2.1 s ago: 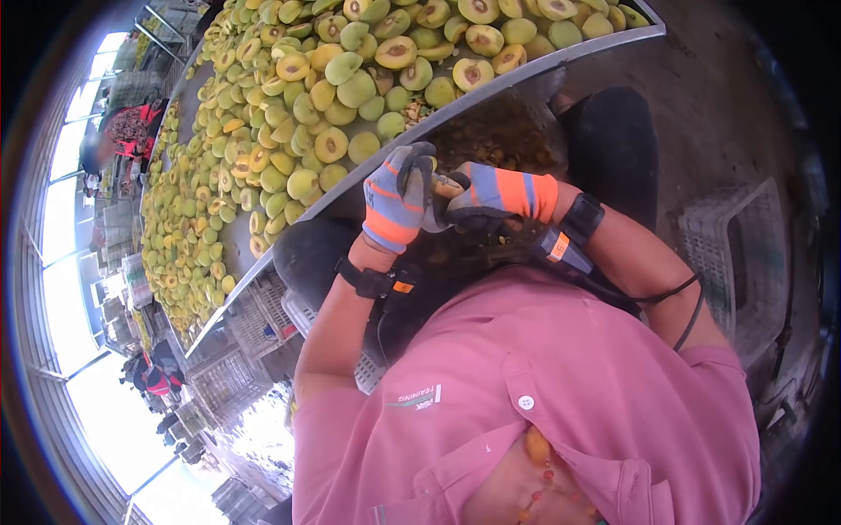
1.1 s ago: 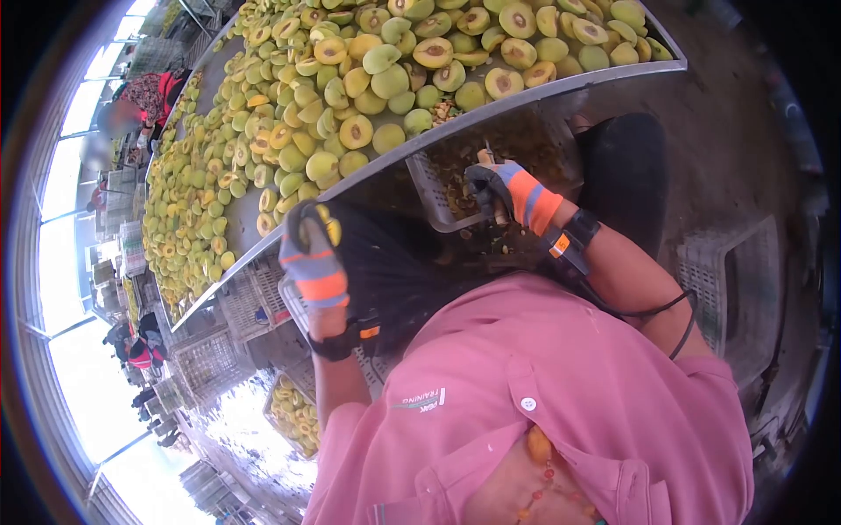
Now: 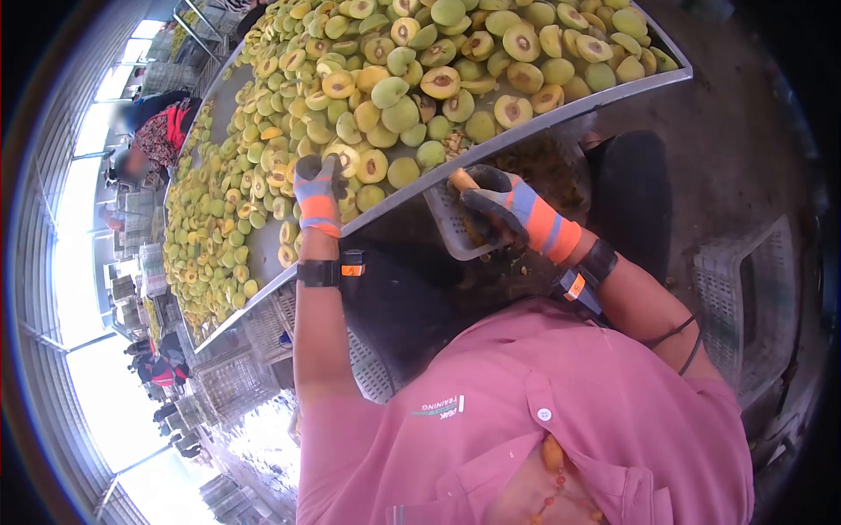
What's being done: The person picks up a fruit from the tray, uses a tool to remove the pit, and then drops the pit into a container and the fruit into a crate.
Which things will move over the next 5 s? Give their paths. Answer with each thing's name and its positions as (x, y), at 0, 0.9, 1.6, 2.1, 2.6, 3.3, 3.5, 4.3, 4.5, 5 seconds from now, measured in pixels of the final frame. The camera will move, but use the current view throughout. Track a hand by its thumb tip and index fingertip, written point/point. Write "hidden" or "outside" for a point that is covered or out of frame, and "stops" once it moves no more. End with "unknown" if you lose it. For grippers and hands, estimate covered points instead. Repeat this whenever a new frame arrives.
wooden-handled pitting tool: (461, 180) (466, 164) (462, 191) (461, 201) (466, 207) (482, 165) (466, 177) (471, 183) (464, 183) (462, 197)
yellow-green peach half: (342, 160) (442, 207) (428, 193) (442, 196) (447, 200) (444, 211) (446, 205) (426, 198) (418, 195) (417, 198)
left hand: (336, 156)/(328, 154) (445, 183)/(435, 157) (394, 178)/(415, 167) (421, 174)/(438, 175) (436, 182)/(438, 181) (421, 177)/(421, 155) (421, 170)/(425, 154) (388, 174)/(408, 169) (385, 178)/(401, 167) (384, 177)/(409, 172)
right hand: (461, 192)/(458, 189) (460, 193)/(460, 168) (462, 214)/(454, 185) (464, 221)/(459, 200) (463, 226)/(452, 210) (468, 193)/(464, 176) (458, 201)/(457, 179) (469, 200)/(461, 187) (474, 198)/(458, 185) (466, 216)/(461, 186)

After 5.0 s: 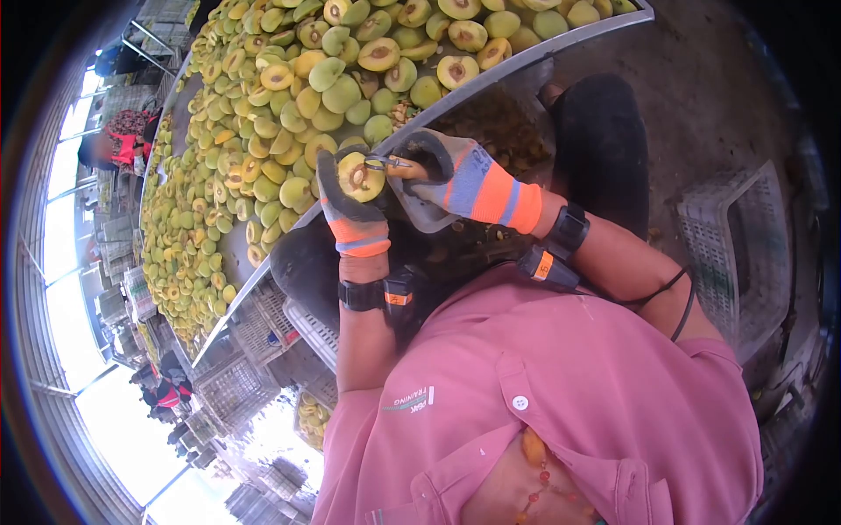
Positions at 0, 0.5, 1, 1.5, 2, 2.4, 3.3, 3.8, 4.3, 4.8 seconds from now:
wooden-handled pitting tool: (405, 168) (411, 166) (415, 172) (413, 176) (415, 173) (419, 178) (427, 183) (430, 207) (440, 160) (429, 165)
yellow-green peach half: (360, 176) (371, 175) (391, 170) (380, 169) (392, 163) (394, 166) (395, 167) (413, 189) (275, 254) hidden
yellow-green peach half: (296, 192) (296, 192) (296, 192) (296, 192) (296, 192) (296, 192) (296, 192) (296, 192) (296, 192) (274, 189)
left hand: (322, 160)/(349, 151) (367, 162)/(354, 147) (377, 152)/(390, 149) (387, 152)/(387, 149) (385, 141)/(393, 141) (391, 145)/(399, 150) (403, 158)/(411, 152) (410, 171)/(422, 177) (287, 241)/(274, 235) (303, 196)/(284, 172)
right hand: (411, 187)/(403, 156) (418, 190)/(408, 166) (418, 195)/(407, 173) (413, 193)/(409, 173) (417, 193)/(409, 177) (423, 199)/(417, 185) (426, 207)/(420, 204) (430, 229)/(429, 228) (426, 176)/(440, 191) (420, 180)/(433, 191)

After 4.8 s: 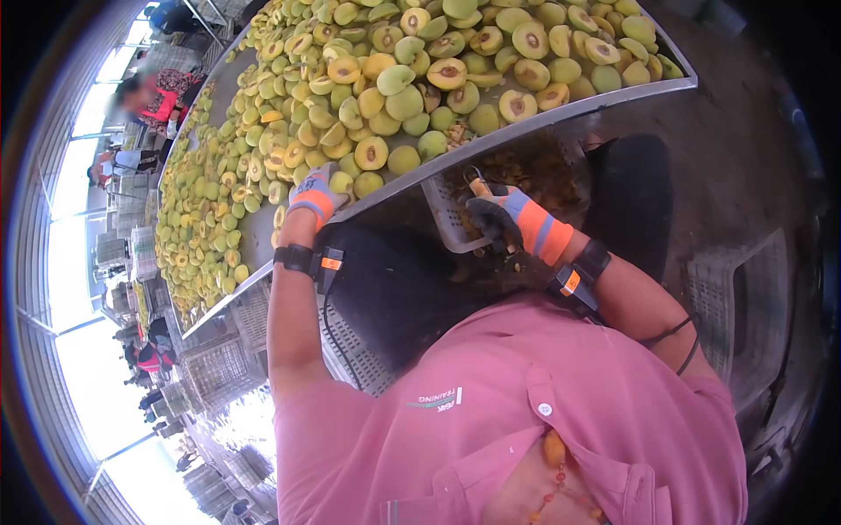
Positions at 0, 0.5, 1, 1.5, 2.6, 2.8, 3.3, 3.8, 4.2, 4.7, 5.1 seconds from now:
wooden-handled pitting tool: (480, 188) (460, 183) (473, 179) (468, 190) (489, 187) (494, 176) (476, 186) (475, 194) (513, 159) (521, 154) (522, 156)
yellow-green peach half: (319, 179) (408, 173) (446, 175) (450, 179) (456, 178) (441, 173) (449, 203) hidden hidden hidden hidden
left hand: (347, 192)/(332, 165) (411, 181)/(407, 159) (429, 167)/(435, 154) (439, 154)/(450, 155) (441, 170)/(455, 161) (437, 173)/(433, 153) (436, 196)/(436, 178) (303, 235)/(283, 224) (475, 74)/(464, 51) (477, 85)/(461, 70) (454, 135)/(448, 103)
right hand: (470, 200)/(478, 213) (457, 205)/(452, 184) (469, 199)/(465, 174) (469, 212)/(459, 196) (489, 216)/(479, 215) (483, 197)/(478, 182) (467, 208)/(465, 194) (473, 213)/(472, 201) (495, 177)/(492, 168) (503, 172)/(498, 166) (504, 169)/(500, 166)

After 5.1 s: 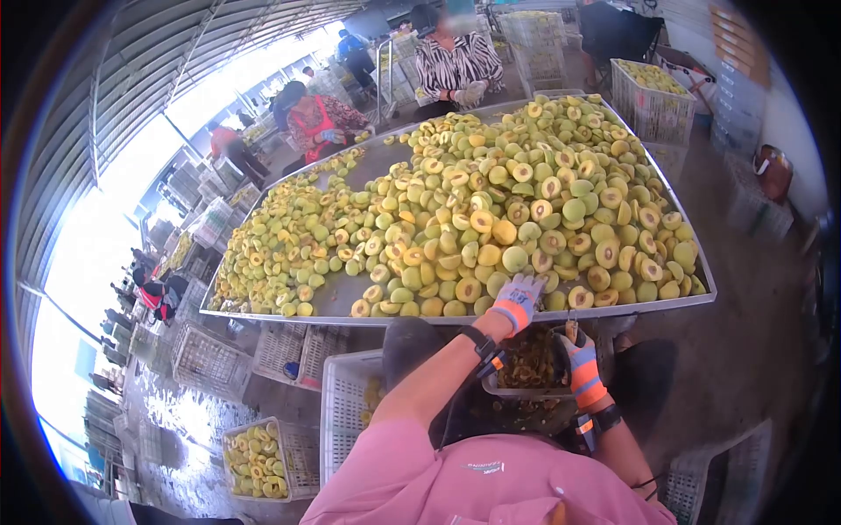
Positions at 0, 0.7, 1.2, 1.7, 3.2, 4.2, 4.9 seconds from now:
wooden-handled pitting tool: (572, 331) (547, 335) (539, 338) (533, 347) (532, 368) (551, 345) (548, 337)
yellow-green peach half: (536, 280) (527, 330) (510, 331) (522, 338) (535, 351) hidden hidden
green-skinned peach half: (515, 259) (515, 259) (515, 259) (515, 259) (515, 259) (520, 261) (501, 304)
left hand: (533, 303)/(540, 279) (521, 326)/(515, 302) (489, 310)/(514, 311) (513, 317)/(523, 320) (534, 330)/(543, 339) (514, 282)/(521, 255) (504, 289)/(516, 290)
right hand: (557, 336)/(555, 333) (537, 339)/(531, 341) (527, 349)/(524, 337) (526, 361)/(523, 352) (531, 383)/(521, 385) (539, 343)/(533, 351) (535, 344)/(534, 343)

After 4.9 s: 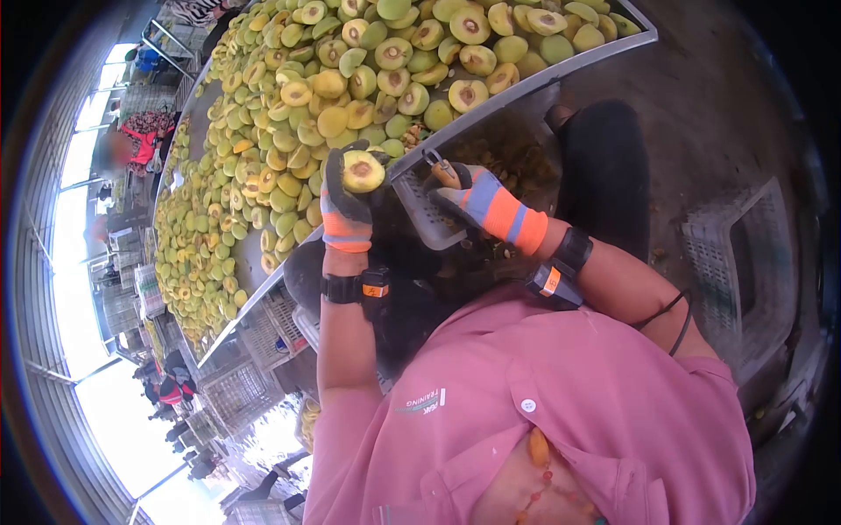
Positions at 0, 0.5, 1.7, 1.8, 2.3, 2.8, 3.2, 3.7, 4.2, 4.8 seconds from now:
wooden-handled pitting tool: (444, 173) (436, 180) (441, 208) (442, 204) (443, 214) (448, 213) (447, 216) (468, 237) (481, 217) (486, 200)
green-skinned peach half: (361, 171) (404, 177) (418, 200) (417, 195) (416, 207) (423, 208) (430, 202) hidden hidden hidden
left hand: (341, 159)/(363, 145) (382, 163)/(400, 149) (416, 188)/(422, 173) (419, 185)/(424, 169) (426, 198)/(430, 181) (434, 198)/(434, 179) (427, 188)/(437, 184) (431, 233)/(428, 209) (427, 238)/(429, 223) (420, 228)/(422, 214)
right hand: (431, 193)/(432, 190) (436, 202)/(431, 190) (435, 231)/(444, 231) (435, 229)/(444, 229) (441, 236)/(448, 236) (442, 233)/(451, 237) (446, 242)/(451, 239) (458, 261)/(440, 244) (488, 243)/(478, 242) (495, 237)/(488, 228)

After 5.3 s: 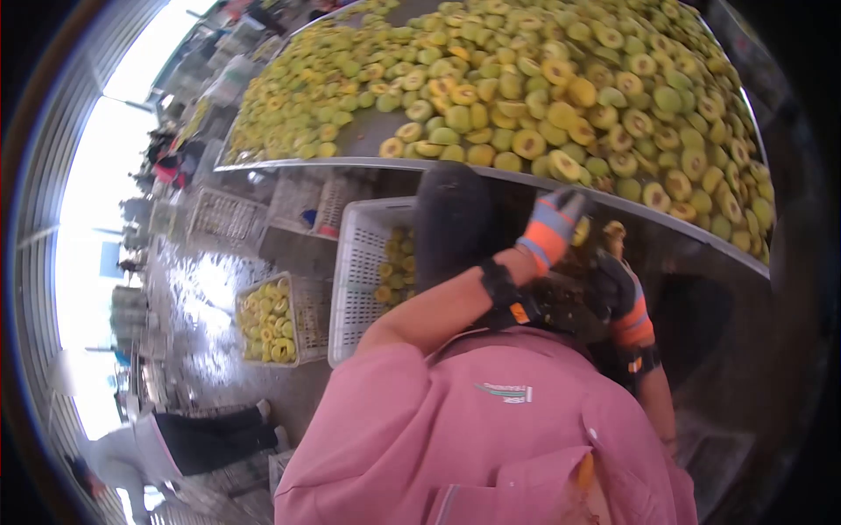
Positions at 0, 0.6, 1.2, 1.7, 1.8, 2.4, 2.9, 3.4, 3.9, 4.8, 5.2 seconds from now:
wooden-handled pitting tool: (614, 241) (603, 231) (558, 238) (616, 230) (631, 224) (663, 223) (651, 251) (655, 257) (654, 245) (619, 239) (625, 237)
green-skinned peach half: (578, 230) (435, 195) (535, 225) hidden hidden hidden hidden hidden hidden hidden hidden
yellow peach half: hidden hidden hidden hidden hidden (640, 177) (643, 226) (644, 234) (635, 240) (614, 218) (614, 218)
left hand: (578, 195)/(587, 201) (451, 196)/(444, 170) (539, 220)/(543, 198) (495, 163)/(487, 147) (568, 159)/(557, 137) (625, 189)/(643, 171) (618, 234)/(638, 218) (614, 242)/(640, 232) (618, 233)/(634, 228) (619, 203)/(621, 195) (613, 189)/(622, 197)
right hand: (606, 258)/(599, 264) (584, 236)/(583, 235) (556, 250)/(563, 236) (607, 240)/(606, 230) (618, 233)/(617, 221) (656, 214)/(641, 218) (660, 228)/(640, 223) (658, 241)/(642, 243) (646, 247)/(632, 245) (610, 248)/(610, 233) (618, 247)/(615, 235)

